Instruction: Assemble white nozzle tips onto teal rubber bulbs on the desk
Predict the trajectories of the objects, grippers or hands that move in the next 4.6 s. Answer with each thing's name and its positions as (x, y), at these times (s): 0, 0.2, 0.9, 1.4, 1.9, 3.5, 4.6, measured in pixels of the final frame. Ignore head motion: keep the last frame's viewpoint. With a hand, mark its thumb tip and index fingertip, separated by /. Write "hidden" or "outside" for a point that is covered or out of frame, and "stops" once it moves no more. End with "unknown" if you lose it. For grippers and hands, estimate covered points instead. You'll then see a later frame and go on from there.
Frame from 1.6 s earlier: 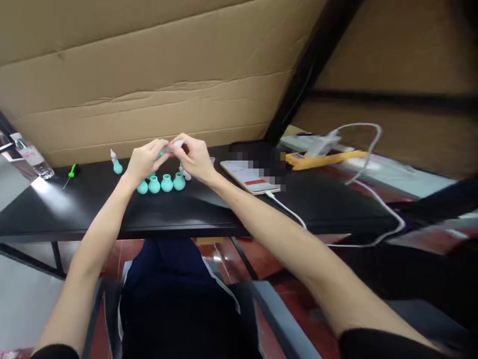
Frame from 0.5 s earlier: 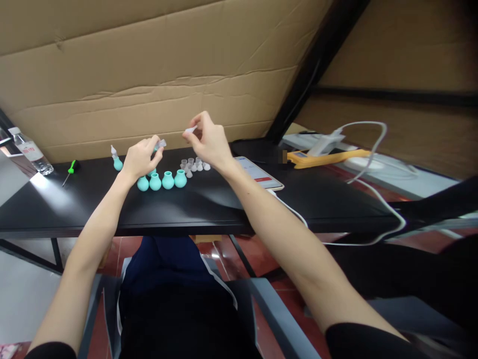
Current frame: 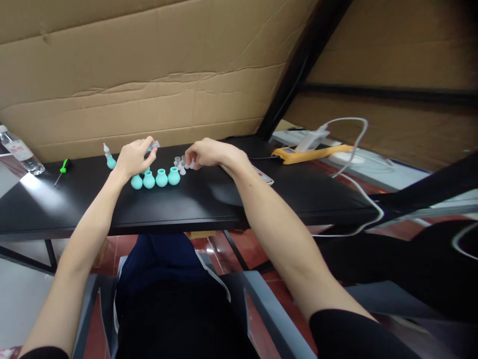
teal rubber bulb: (146, 152) (146, 152) (148, 153) (154, 152) (144, 139) (129, 162) (127, 168)
clear plastic connector: (155, 146) (155, 146) (156, 147) (162, 146) (174, 138) hidden hidden
left hand: (153, 150)/(152, 147) (153, 151)/(153, 148) (154, 152)/(154, 149) (162, 155)/(163, 143) (150, 137)/(153, 130) (131, 157)/(132, 153) (105, 139)/(95, 131)
right hand: (194, 169)/(188, 167) (194, 170)/(188, 171) (186, 153)/(177, 155) (158, 152)/(160, 154) (168, 136)/(170, 135) (185, 147)/(195, 151) (186, 146)/(193, 149)

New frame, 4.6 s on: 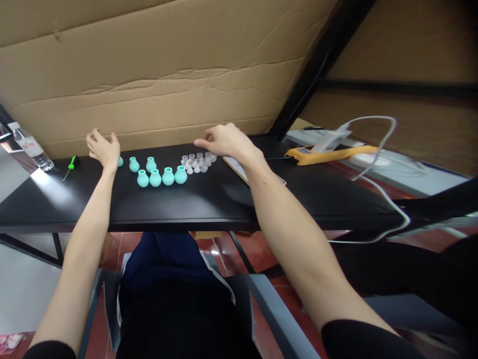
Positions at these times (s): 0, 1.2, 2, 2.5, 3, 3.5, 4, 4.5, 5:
white nozzle tip: hidden (117, 132) (124, 127) (127, 129) (125, 129) (125, 130) (129, 133) (134, 136) (135, 136)
clear plastic connector: hidden hidden hidden hidden hidden hidden (204, 151) (196, 141) (193, 154)
left hand: (113, 136)/(102, 128) (122, 131)/(122, 138) (125, 126)/(129, 132) (129, 129)/(130, 134) (128, 130)/(129, 135) (129, 130)/(130, 136) (132, 130)/(132, 136) (138, 135)/(136, 140) (139, 137)/(137, 141)
right hand: (195, 143)/(202, 147) (194, 142)/(200, 145) (191, 142)/(195, 146) (198, 166)/(198, 163) (199, 169)/(196, 162) (203, 168)/(203, 164) (201, 152)/(202, 152) (199, 140)/(196, 140) (194, 149)/(191, 151)

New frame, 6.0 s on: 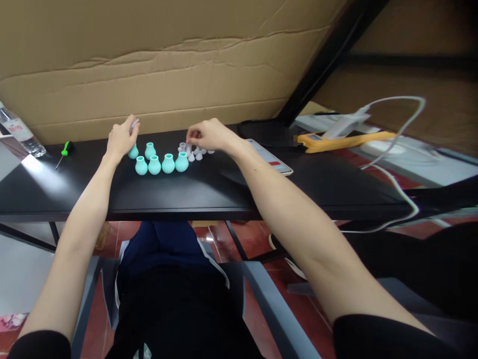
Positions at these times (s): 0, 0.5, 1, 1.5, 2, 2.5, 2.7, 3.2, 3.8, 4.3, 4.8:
white nozzle tip: (136, 122) (135, 121) (135, 122) (135, 122) (134, 121) (135, 122) (134, 121) (137, 118) (167, 125) (174, 117) (180, 140)
left hand: (139, 122)/(136, 128) (139, 121)/(136, 127) (139, 121)/(135, 129) (139, 122)/(136, 129) (139, 121)/(136, 128) (139, 121)/(137, 127) (139, 120)/(136, 127) (139, 119)/(138, 122) (163, 130)/(160, 128) (161, 128)/(158, 127) (148, 129)/(157, 113)
right hand: (188, 141)/(184, 143) (188, 141)/(184, 144) (203, 135)/(196, 138) (194, 146)/(195, 147) (196, 139)/(194, 141) (197, 136)/(192, 134) (197, 140)/(194, 139) (192, 117)/(184, 115) (158, 130)/(160, 132) (174, 115)/(175, 122) (181, 141)/(174, 142)

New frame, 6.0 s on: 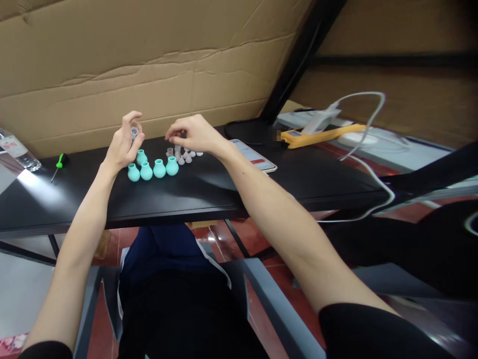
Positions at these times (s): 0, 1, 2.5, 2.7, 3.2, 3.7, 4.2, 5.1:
clear plastic connector: (134, 132) hidden (132, 126) (135, 125) (135, 129) (133, 125) (143, 132) (166, 130)
left hand: (143, 134)/(142, 116) (133, 127)/(136, 122) (138, 128)/(136, 129) (140, 130)/(137, 128) (140, 131)/(140, 128) (141, 128)/(138, 125) (152, 135)/(144, 134) (159, 138)/(150, 118)
right hand: (170, 143)/(163, 144) (170, 143)/(163, 146) (170, 145)/(163, 147) (170, 144)/(163, 147) (169, 145)/(162, 147) (168, 145)/(162, 148) (160, 139)/(157, 142) (166, 126)/(154, 133)

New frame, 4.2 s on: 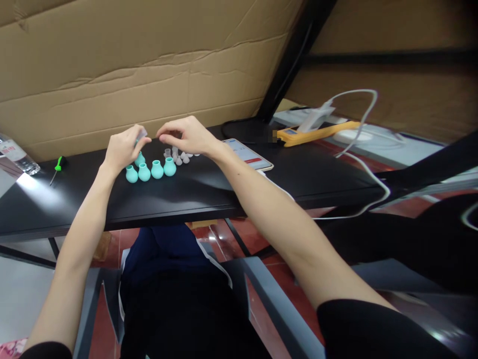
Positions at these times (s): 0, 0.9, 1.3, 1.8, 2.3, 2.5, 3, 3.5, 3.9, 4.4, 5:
teal rubber bulb: (122, 162) (122, 162) (122, 162) (122, 162) (122, 162) (122, 162) (122, 162) (122, 162) (122, 162) (124, 162) (132, 157)
teal rubber bulb: (136, 142) (136, 139) (106, 128) (113, 145) (123, 153) (123, 153) (124, 153) (125, 154) (130, 156) (132, 157) (139, 153)
clear plastic connector: (141, 134) (163, 132) (190, 135) (192, 127) (191, 139) (190, 140) (190, 143) stops
left hand: (149, 137)/(142, 136) (156, 140)/(148, 120) (122, 126)/(118, 109) (117, 143)/(112, 135) (122, 150)/(121, 143) (123, 150)/(122, 145) (124, 145)/(125, 146) (125, 148)/(125, 147) (131, 149)/(131, 148) (134, 151)/(134, 150) (140, 162)/(141, 155)
right hand: (157, 140)/(155, 143) (163, 128)/(152, 135) (178, 136)/(186, 133) (192, 127)/(185, 124) (191, 138)/(185, 136) (188, 141)/(185, 139) (186, 143)/(187, 144) (185, 140)/(187, 142) stops

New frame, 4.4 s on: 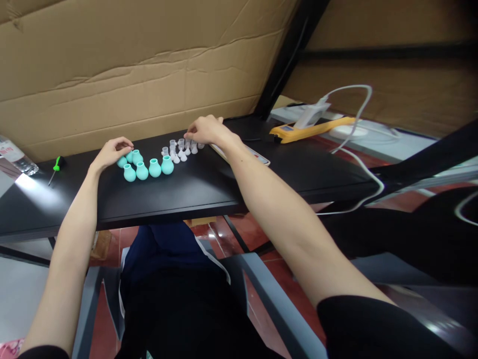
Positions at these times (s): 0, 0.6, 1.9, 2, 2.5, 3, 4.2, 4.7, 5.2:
teal rubber bulb: (122, 162) (129, 157) (134, 157) (133, 157) (135, 157) (135, 158) (137, 160) stops
teal rubber bulb: (130, 157) (137, 153) (142, 153) (142, 153) hidden hidden hidden hidden hidden
teal rubber bulb: (137, 159) (140, 158) (146, 158) stops
left hand: (132, 151)/(132, 149) (138, 161)/(139, 154) (145, 161)/(144, 154) (144, 161)/(144, 154) (145, 162)/(144, 156) (140, 162)/(139, 159) (142, 153)/(142, 153) (141, 156)/(140, 151) (144, 157)/(142, 155)

